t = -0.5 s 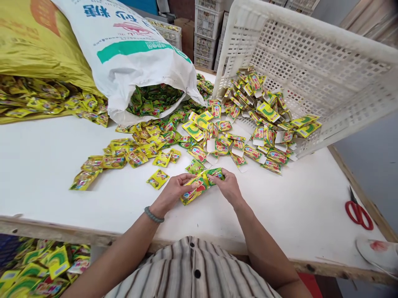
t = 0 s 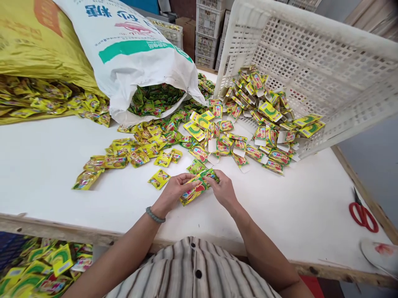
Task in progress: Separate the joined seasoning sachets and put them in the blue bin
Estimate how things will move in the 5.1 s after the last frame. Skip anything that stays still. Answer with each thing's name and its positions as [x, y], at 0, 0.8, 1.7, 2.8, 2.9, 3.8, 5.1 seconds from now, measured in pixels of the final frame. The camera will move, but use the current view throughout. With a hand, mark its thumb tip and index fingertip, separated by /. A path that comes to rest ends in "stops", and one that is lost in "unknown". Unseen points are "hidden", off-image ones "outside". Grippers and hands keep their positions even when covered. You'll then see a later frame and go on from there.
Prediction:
left hand: [201, 183]/[198, 178] [195, 174]/[193, 170] [198, 181]/[195, 172] [199, 184]/[193, 177] [198, 184]/[193, 177] [199, 184]/[196, 178] [194, 177]/[189, 172]
right hand: [206, 177]/[208, 179] [201, 178]/[203, 172] [202, 179]/[205, 166] [203, 182]/[200, 179] [202, 183]/[200, 180] [205, 183]/[200, 183] [198, 184]/[197, 175]

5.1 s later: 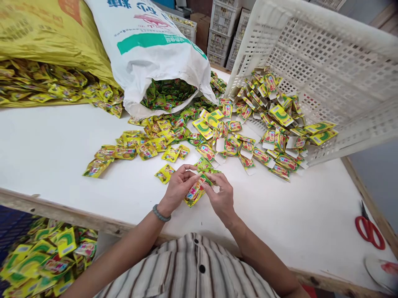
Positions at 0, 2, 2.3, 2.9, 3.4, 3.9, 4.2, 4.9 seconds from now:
yellow-green Twins carton: [195, 191] [189, 212] stops
yellow-green Twins carton: hidden hidden [146, 196] [140, 198] [139, 207] [138, 211] [147, 207] [159, 200]
small green sachet: hidden [176, 178] [156, 174] hidden hidden hidden hidden hidden
small yellow sachet: [165, 174] [165, 174] [166, 170] [170, 160] [157, 177] [161, 185] [160, 180] [169, 179]
right hand: [205, 182]/[205, 173] [171, 178]/[180, 179] [169, 167]/[173, 166] [163, 165]/[174, 167] [154, 182]/[168, 181] [159, 187]/[171, 187] [163, 184]/[171, 186] [167, 177]/[173, 182]

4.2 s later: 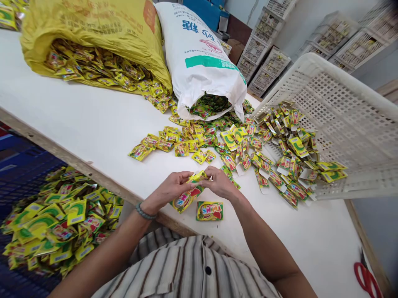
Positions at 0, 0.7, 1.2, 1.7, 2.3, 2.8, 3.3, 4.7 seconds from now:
yellow-green Twins carton: [186, 197] [195, 194] [195, 194] [202, 189] [210, 191] [208, 193] [205, 192] [204, 197]
left hand: [200, 185]/[203, 181] [203, 193]/[207, 175] [205, 186]/[209, 177] [212, 177]/[210, 164] [219, 181]/[217, 172] [217, 180]/[217, 173] [216, 179]/[214, 176] [215, 183]/[211, 178]
right hand: [198, 181]/[204, 185] [203, 175]/[205, 181] [203, 177]/[197, 187] [208, 180]/[207, 180] [215, 182]/[216, 177] [211, 182]/[212, 178] [218, 186]/[213, 180] [215, 190]/[212, 181]

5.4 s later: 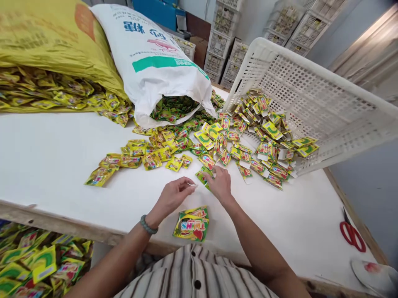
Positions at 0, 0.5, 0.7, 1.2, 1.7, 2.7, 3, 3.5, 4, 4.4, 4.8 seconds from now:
yellow-green Twins carton: [208, 161] [208, 161] [208, 161] [208, 161] [208, 161] [209, 180] [206, 186] [204, 188] [203, 189] [203, 190] [204, 186]
small green sachet: [205, 175] [214, 175] [217, 179] [217, 184] [224, 179] [230, 174] [224, 181] [220, 178] [216, 178] [215, 178] hidden
small yellow sachet: [174, 164] [176, 163] [193, 175] [210, 183] [219, 178] hidden hidden hidden hidden hidden hidden
left hand: [196, 187]/[194, 186] [180, 165]/[178, 167] [198, 175]/[193, 170] [212, 186]/[210, 179] [217, 178]/[215, 172] [211, 179]/[209, 176] [210, 184]/[207, 183] [213, 185]/[211, 179] [213, 184]/[208, 179] [212, 184]/[208, 178] [211, 177]/[207, 172]
right hand: [205, 173]/[210, 170] [211, 175]/[212, 177] [214, 178]/[214, 177] [217, 184]/[215, 182] [219, 181]/[219, 179] [226, 174]/[225, 172] [219, 182]/[218, 180] [220, 177]/[218, 173] [218, 178]/[222, 173] [215, 181]/[218, 176] [214, 180]/[216, 173]

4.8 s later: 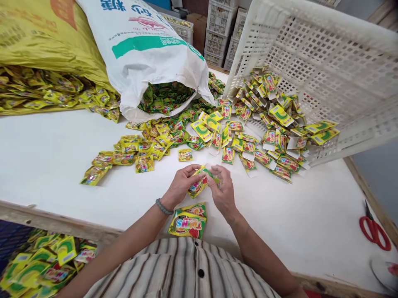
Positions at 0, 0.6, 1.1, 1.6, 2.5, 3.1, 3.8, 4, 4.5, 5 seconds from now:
yellow-green Twins carton: [198, 183] [199, 182] [199, 184] [199, 187] [198, 188] [194, 185] [191, 235] stops
small yellow sachet: [186, 155] [186, 155] [186, 155] [186, 155] [186, 155] [186, 155] [186, 155] [186, 154] [201, 179] [211, 179]
left hand: [206, 173]/[203, 167] [205, 172]/[204, 164] [204, 173]/[199, 166] [204, 174]/[199, 168] [204, 176]/[204, 171] [201, 169]/[198, 167] [190, 173]/[190, 171] [187, 152]/[182, 148] [207, 180]/[206, 177] [220, 171]/[215, 175]
right hand: [210, 176]/[213, 168] [210, 176]/[208, 174] [209, 177]/[205, 168] [208, 177]/[205, 173] [209, 178]/[207, 177] [203, 181]/[201, 170] [209, 182]/[214, 179] [209, 178]/[213, 178] [210, 180]/[212, 173] [217, 177]/[216, 166]

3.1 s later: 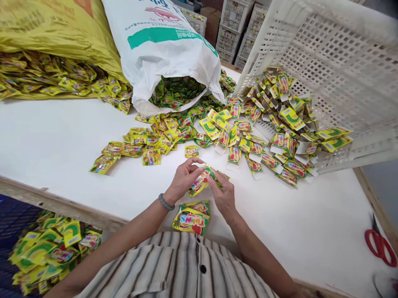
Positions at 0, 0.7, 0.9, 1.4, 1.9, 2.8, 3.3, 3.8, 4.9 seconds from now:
yellow-green Twins carton: [200, 183] [195, 232] stops
yellow-green Twins carton: [234, 155] [234, 155] [234, 155] [234, 155] [234, 155] [216, 173] [208, 181] stops
small green sachet: [223, 177] [216, 180] [218, 177] [222, 178] [234, 177] [252, 169] [238, 175] [233, 177] hidden
small yellow sachet: [192, 151] [192, 151] [192, 151] [207, 177] [217, 178] hidden hidden hidden hidden
left hand: [208, 167]/[205, 165] [196, 170]/[196, 169] [194, 149]/[189, 145] [213, 178]/[212, 176] [226, 170]/[221, 174] [213, 174]/[220, 165] [215, 179]/[212, 177] [218, 180]/[215, 180] [216, 175]/[214, 173]
right hand: [209, 179]/[207, 169] [213, 181]/[219, 178] [214, 177]/[218, 178] [215, 179]/[218, 172] [223, 176]/[222, 166] [243, 168]/[245, 164] [229, 173]/[228, 169] [223, 175]/[220, 171] [223, 174]/[225, 168]

